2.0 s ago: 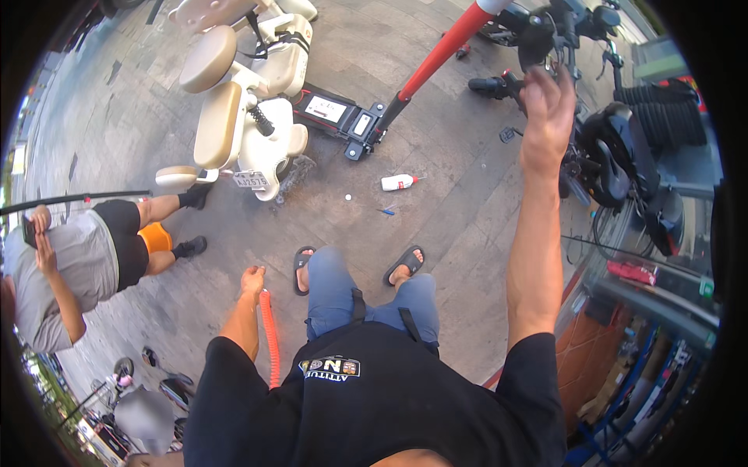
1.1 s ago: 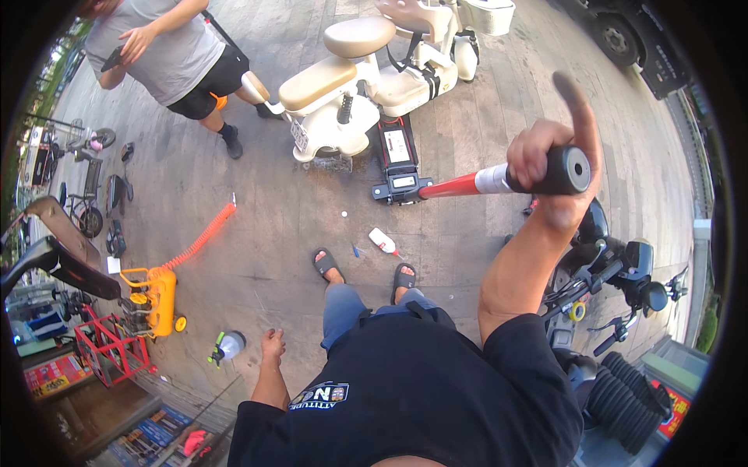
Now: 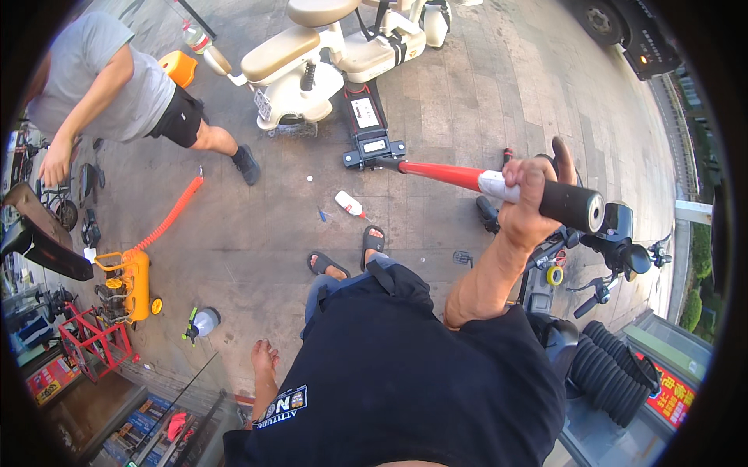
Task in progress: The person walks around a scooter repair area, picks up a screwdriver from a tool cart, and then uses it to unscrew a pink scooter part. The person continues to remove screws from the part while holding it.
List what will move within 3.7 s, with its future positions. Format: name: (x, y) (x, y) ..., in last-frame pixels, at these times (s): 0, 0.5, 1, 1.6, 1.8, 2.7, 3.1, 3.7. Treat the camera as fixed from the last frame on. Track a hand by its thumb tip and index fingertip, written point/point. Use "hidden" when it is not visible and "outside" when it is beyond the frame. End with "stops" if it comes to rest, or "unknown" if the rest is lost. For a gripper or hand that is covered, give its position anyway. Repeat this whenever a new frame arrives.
black floor jack with red handle: (373, 144) (420, 171) (457, 200) (448, 156) (415, 178) stops
small blue screwdriver: (323, 215) (323, 215) (323, 215) (323, 215) (323, 215) (346, 197) (377, 195) (273, 176)
left hand: (266, 338)/(262, 338) (286, 254)/(276, 248) (310, 221)/(297, 214) (298, 193)/(286, 189) (266, 206)/(258, 207) (302, 278)/(303, 280) (309, 271)/(310, 273) (243, 275)/(245, 277)
right hand: (527, 165)/(556, 141) (579, 297)/(606, 249) (573, 364)/(612, 318) (615, 384)/(643, 371) (610, 410)/(629, 366) (344, 200)/(351, 195) (379, 200)/(385, 196) (287, 174)/(287, 170)

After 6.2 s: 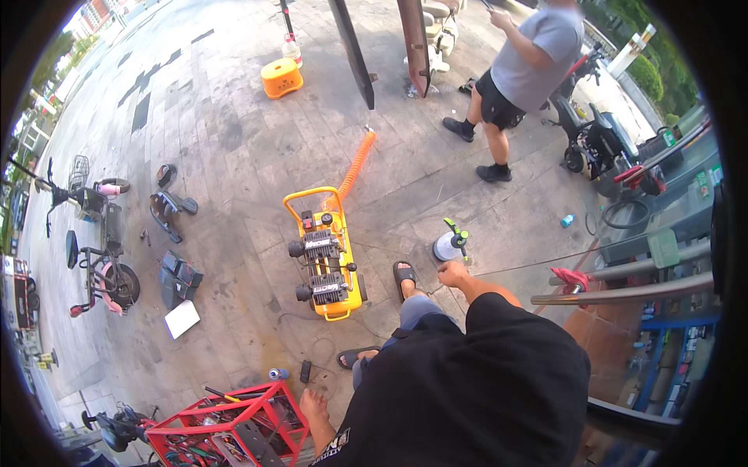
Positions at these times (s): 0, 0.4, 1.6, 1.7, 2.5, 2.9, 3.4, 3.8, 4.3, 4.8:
small blue screwdriver: (441, 270) (473, 255) (481, 236) (481, 231) hidden hidden (408, 164) (413, 171) (431, 204) hidden
left hand: (305, 389)/(310, 390) (338, 366)/(336, 368) (309, 225)/(309, 230) (310, 230)/(310, 236) (369, 380)/(350, 352) (418, 371)/(426, 376) (442, 380)/(451, 383) (438, 394)/(446, 395) (374, 410)/(378, 416) (314, 355)/(317, 358)
right hand: (439, 274)/(439, 272) (476, 256)/(471, 257) (479, 235)/(476, 236) (480, 228)/(477, 229) (455, 157)/(458, 160) (436, 145)/(438, 148) (402, 166)/(405, 168) (405, 172)/(407, 174) (434, 208)/(429, 210) (469, 241)/(467, 245)

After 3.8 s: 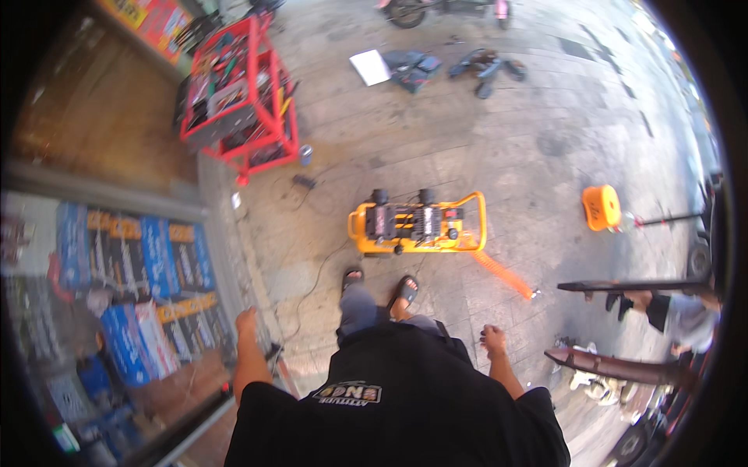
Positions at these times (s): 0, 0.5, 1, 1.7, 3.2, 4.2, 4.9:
small blue screwdriver: (484, 333) (446, 344) hidden hidden (389, 397) (352, 445) (326, 457)
left hand: (253, 305)/(251, 312) (253, 240)/(246, 242) (320, 194)/(316, 196) (413, 236)/(407, 236) (467, 246)/(457, 242) (494, 386)/(492, 379) (474, 455)/(476, 448)
right hand: (485, 325)/(482, 326) (441, 346)/(440, 340) (398, 372)/(395, 369) (432, 392)/(430, 389) (391, 396)/(389, 393) (353, 447)/(354, 444) (328, 457)/(329, 455)

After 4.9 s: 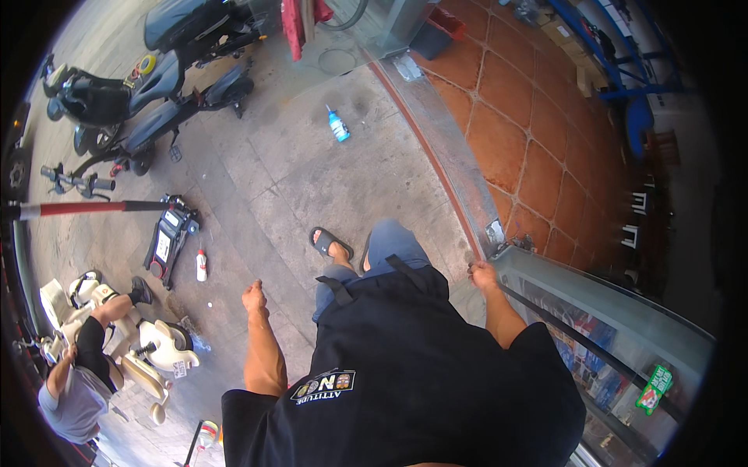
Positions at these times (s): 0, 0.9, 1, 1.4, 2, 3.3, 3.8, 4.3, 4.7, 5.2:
small blue screwdriver: (472, 266) (490, 171) (483, 177) (461, 200) (466, 240) (504, 193) (497, 166) (488, 159) (474, 136) (433, 142)
left hand: (257, 280)/(259, 285) (303, 228)/(304, 235) (296, 218)/(297, 224) (257, 184)/(253, 192) (278, 170)/(271, 174) (352, 250)/(349, 255) (373, 267)/(369, 271) (398, 306)/(400, 308) (398, 305)/(398, 311) (401, 326)/(403, 326)
right hand: (470, 266)/(467, 265) (488, 171)/(485, 172) (482, 177)/(478, 178) (460, 200)/(455, 202) (467, 240)/(462, 241) (504, 192)/(500, 193) (497, 167)/(494, 167) (488, 159)/(484, 158) (473, 137)/(469, 138) (430, 141)/(425, 141)

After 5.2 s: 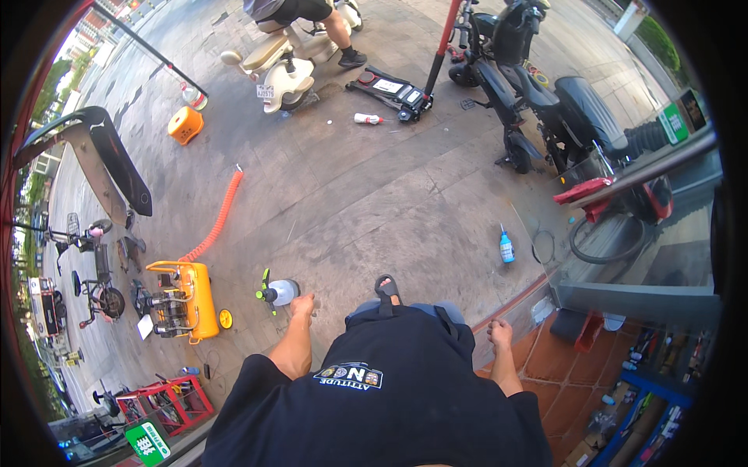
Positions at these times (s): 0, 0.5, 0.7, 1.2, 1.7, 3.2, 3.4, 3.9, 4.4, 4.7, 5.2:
small blue screwdriver: (492, 325) (443, 245) (440, 222) (469, 200) (449, 193) (376, 98) (369, 91) (342, 89) (336, 86) (326, 78) (309, 55)
left hand: (313, 293)/(310, 298) (311, 316)/(308, 322) (319, 313)/(315, 321) (364, 349)/(364, 357) (327, 317)/(329, 322) (265, 214)/(266, 225) (271, 214)/(273, 227) (231, 187)/(235, 199) (234, 176)/(235, 189) (233, 179)/(237, 194) (216, 151)/(220, 161)
right hand: (493, 321)/(492, 317) (442, 247)/(441, 241) (440, 224)/(437, 220) (467, 203)/(467, 200) (446, 198)/(448, 195) (372, 100)/(376, 101) (367, 91)/(372, 93) (337, 91)/(344, 93) (332, 87)/(337, 89) (322, 80)/(327, 82) (306, 58)/(310, 60)

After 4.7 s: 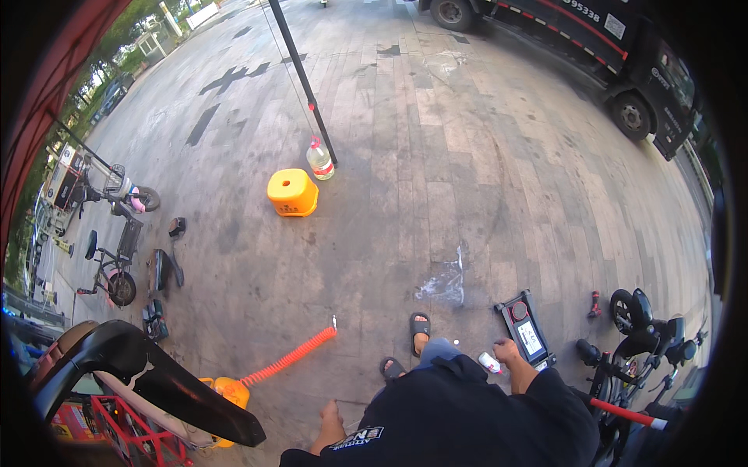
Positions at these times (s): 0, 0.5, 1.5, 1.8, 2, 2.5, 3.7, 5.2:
small blue screwdriver: (498, 343) (499, 281) (409, 196) (370, 179) (331, 170) (257, 221) (276, 249) (178, 265)
left hand: (335, 398)/(330, 407) (330, 355)/(327, 361) (274, 288)/(274, 291) (319, 331)/(324, 334) (351, 329)/(360, 331) (415, 284)/(421, 286) (421, 331)/(423, 325) (167, 369)/(174, 372)
right hand: (494, 347)/(495, 344) (495, 285)/(494, 285) (407, 200)/(407, 202) (369, 182)/(370, 185) (334, 173)/(333, 172) (261, 224)/(261, 227) (282, 251)/(281, 251) (179, 267)/(182, 267)

